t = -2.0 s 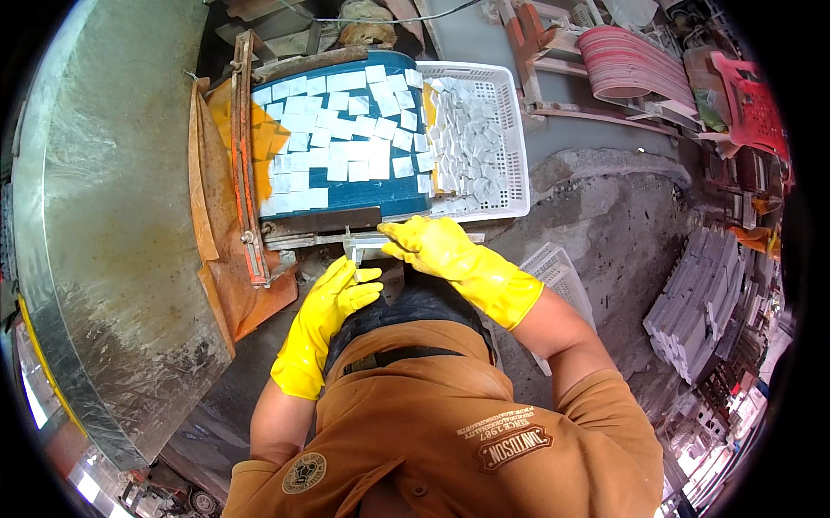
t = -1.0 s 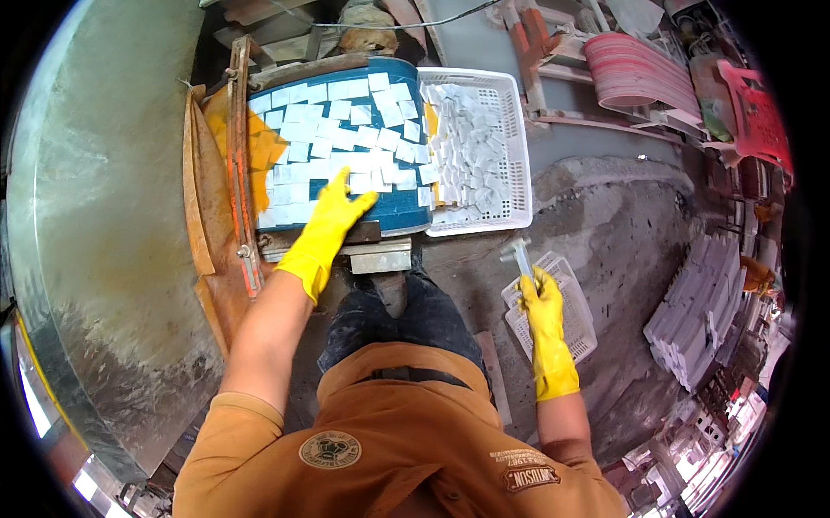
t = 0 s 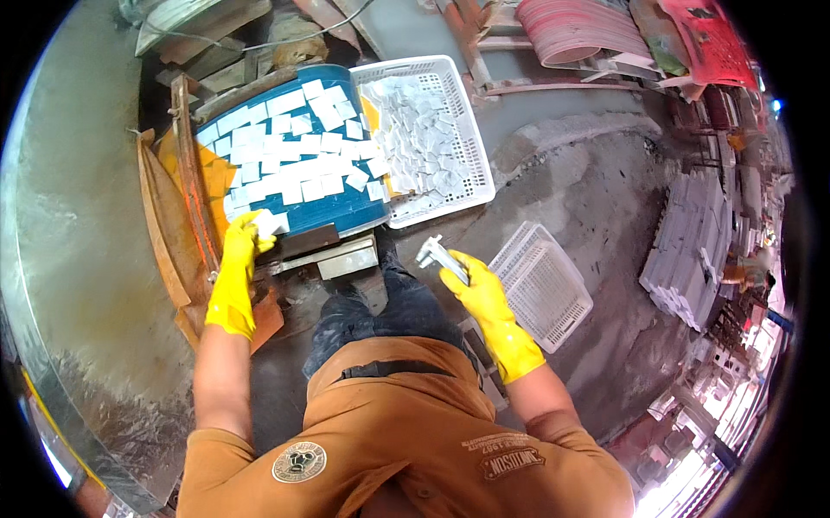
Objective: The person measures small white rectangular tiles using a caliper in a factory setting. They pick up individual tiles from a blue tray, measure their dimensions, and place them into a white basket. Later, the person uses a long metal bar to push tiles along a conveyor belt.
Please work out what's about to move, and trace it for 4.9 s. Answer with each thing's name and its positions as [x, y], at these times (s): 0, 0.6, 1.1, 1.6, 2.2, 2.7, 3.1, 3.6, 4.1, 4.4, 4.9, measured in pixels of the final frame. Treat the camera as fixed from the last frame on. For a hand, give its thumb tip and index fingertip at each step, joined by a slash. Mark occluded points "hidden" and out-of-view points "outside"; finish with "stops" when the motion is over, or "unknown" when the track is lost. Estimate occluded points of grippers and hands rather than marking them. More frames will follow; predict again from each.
metal caliper: [446, 260] [317, 252] [313, 258] [319, 258] [324, 255] [326, 257] [325, 256] [384, 224] [288, 176] [65, 373] [37, 375]
small white tile: [265, 224] [302, 281] [301, 286] [305, 287] [309, 283] [311, 279] [310, 278] [285, 251] hidden hidden hidden
left hand: [257, 224]/[260, 212] [292, 288]/[294, 267] [293, 291]/[293, 268] [296, 290]/[298, 267] [296, 284]/[308, 266] [310, 289]/[315, 266] [308, 288]/[315, 269] [270, 239]/[287, 239] [291, 341]/[294, 340] [313, 409]/[322, 406] [309, 458]/[311, 452]
right hand: [445, 272]/[454, 255] [338, 259]/[327, 233] [335, 263]/[324, 240] [336, 264]/[330, 240] [344, 262]/[334, 238] [345, 261]/[334, 239] [343, 261]/[333, 240] [395, 236]/[392, 226] [293, 202]/[293, 186] [49, 400]/[43, 415] [127, 382]/[100, 374]

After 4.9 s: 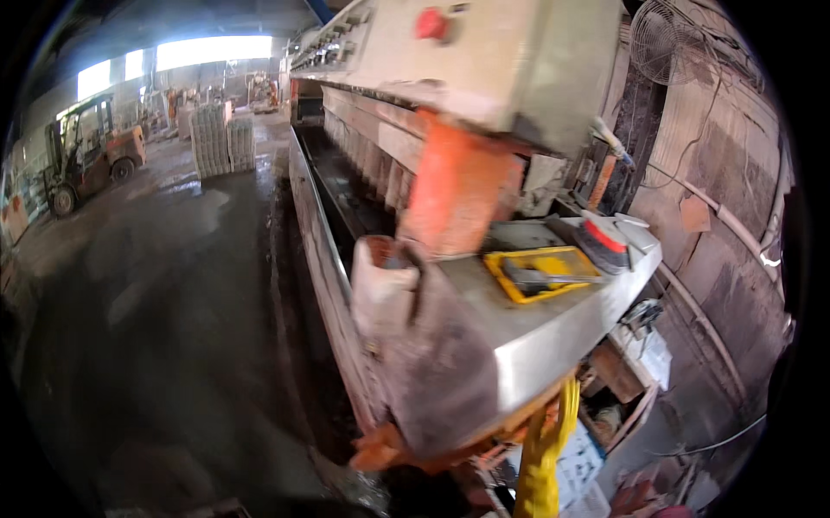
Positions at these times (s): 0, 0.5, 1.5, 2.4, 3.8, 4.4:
left hand: [251, 505]/[245, 501] [161, 386]/[160, 384] [171, 225]/[170, 227] [210, 189]/[208, 193] [291, 140]/[299, 132] [299, 140]/[307, 137]
right hand: [551, 411]/[569, 390] [329, 327]/[340, 312] [338, 237]/[345, 248] [306, 169]/[316, 163] [298, 122]/[305, 115] [310, 68]/[309, 63]

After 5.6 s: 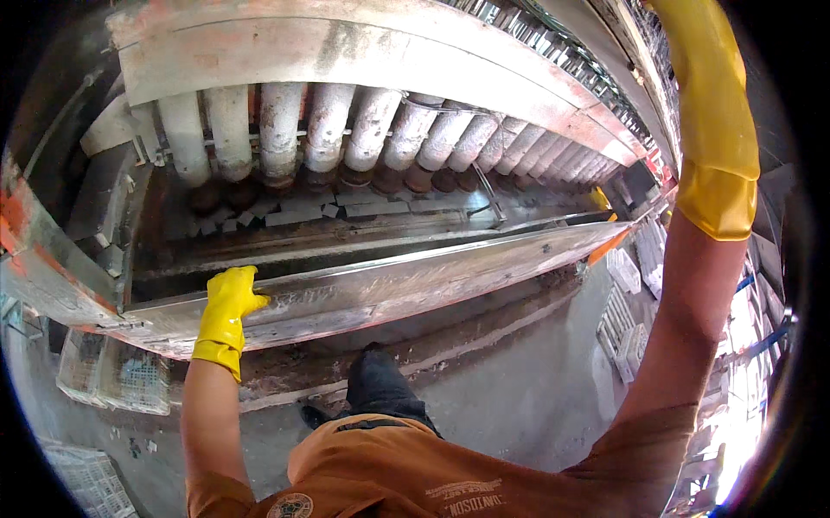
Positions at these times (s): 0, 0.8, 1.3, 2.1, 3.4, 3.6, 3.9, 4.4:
left hand: [265, 299]/[252, 269] [203, 283]/[186, 273] [182, 286]/[167, 280] [180, 288]/[165, 285] [179, 283]/[164, 280] [177, 278]/[164, 275] [176, 262]/[161, 259] [177, 247]/[162, 244]

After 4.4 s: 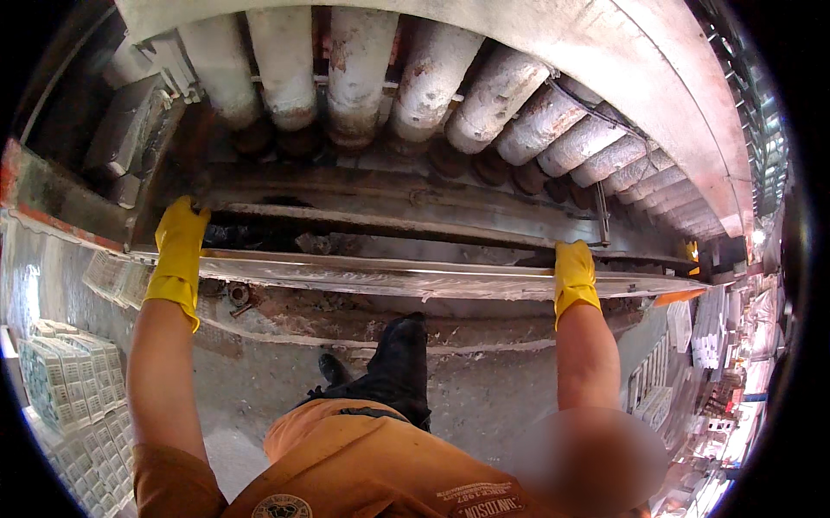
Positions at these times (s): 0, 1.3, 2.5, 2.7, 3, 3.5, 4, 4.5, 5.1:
small white tile: hidden hidden hidden hidden [336, 198] [334, 190] [316, 175] [313, 200] [321, 192]
left hand: [205, 209]/[190, 201] [203, 229]/[188, 220] [352, 195]/[329, 172] [354, 195]/[329, 173] [331, 197]/[333, 186] [326, 187]/[335, 177] [307, 176]/[310, 162] [306, 199]/[310, 190] [316, 190]/[317, 184]
right hand: [560, 240]/[571, 248] [563, 257]/[571, 264] [554, 285]/[570, 288] [553, 289]/[569, 291] [557, 293]/[572, 295] [555, 287]/[571, 289] [551, 281]/[567, 283] [555, 284]/[572, 286] [561, 270]/[577, 274]

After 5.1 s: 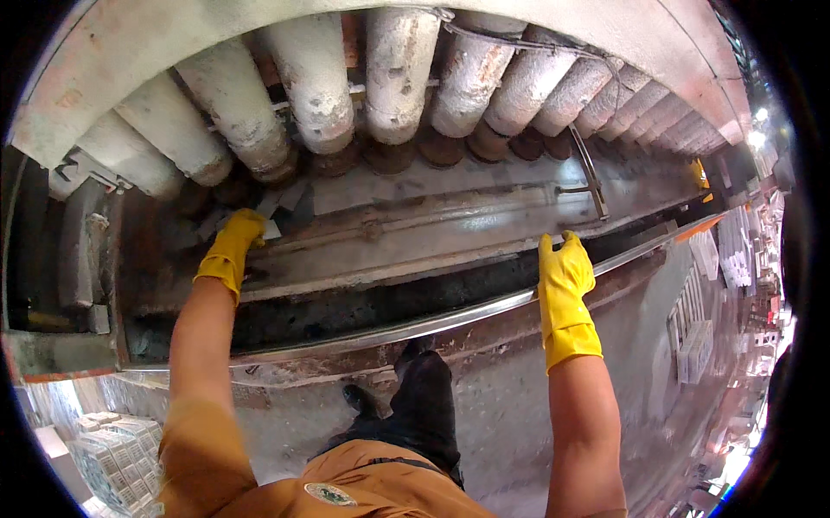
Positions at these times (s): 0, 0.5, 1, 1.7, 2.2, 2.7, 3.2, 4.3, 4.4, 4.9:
small white tile: [270, 229] [216, 233] [192, 236] [191, 280] [202, 303] [251, 276] hidden [314, 256] [311, 253] [316, 239]
left hand: [263, 230]/[264, 223] [204, 229]/[212, 222] [187, 257]/[187, 238] [190, 286]/[183, 277] [199, 311]/[195, 289] [244, 278]/[249, 266] [272, 251]/[262, 231] [307, 250]/[309, 228] [306, 247]/[310, 225] [311, 230]/[310, 208]
right hand: [546, 236]/[569, 234] [535, 198]/[557, 199] [533, 190]/[556, 190] [545, 225]/[564, 224] [550, 242]/[570, 240] [552, 269]/[572, 264] [552, 289]/[572, 285] [550, 285]/[571, 280] [549, 280]/[571, 275] [545, 262]/[566, 258]

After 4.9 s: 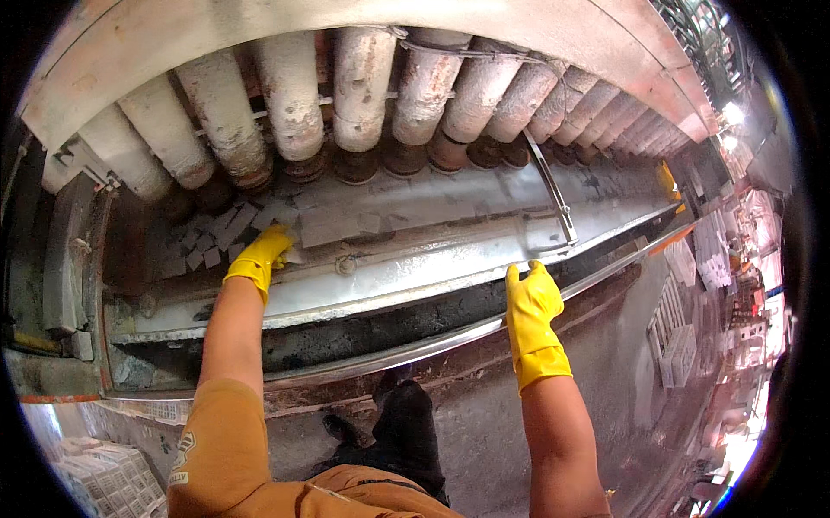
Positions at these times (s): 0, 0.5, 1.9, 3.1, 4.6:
small white tile: [292, 255] [240, 264] hidden hidden hidden
left hand: [287, 246]/[288, 226] [239, 258]/[248, 241] [59, 412]/[56, 410] [151, 309]/[146, 315] [152, 344]/[138, 337]
right hand: [513, 267]/[535, 264] [507, 250]/[532, 247] [497, 196]/[501, 198] [526, 256]/[527, 246] [527, 278]/[536, 284]

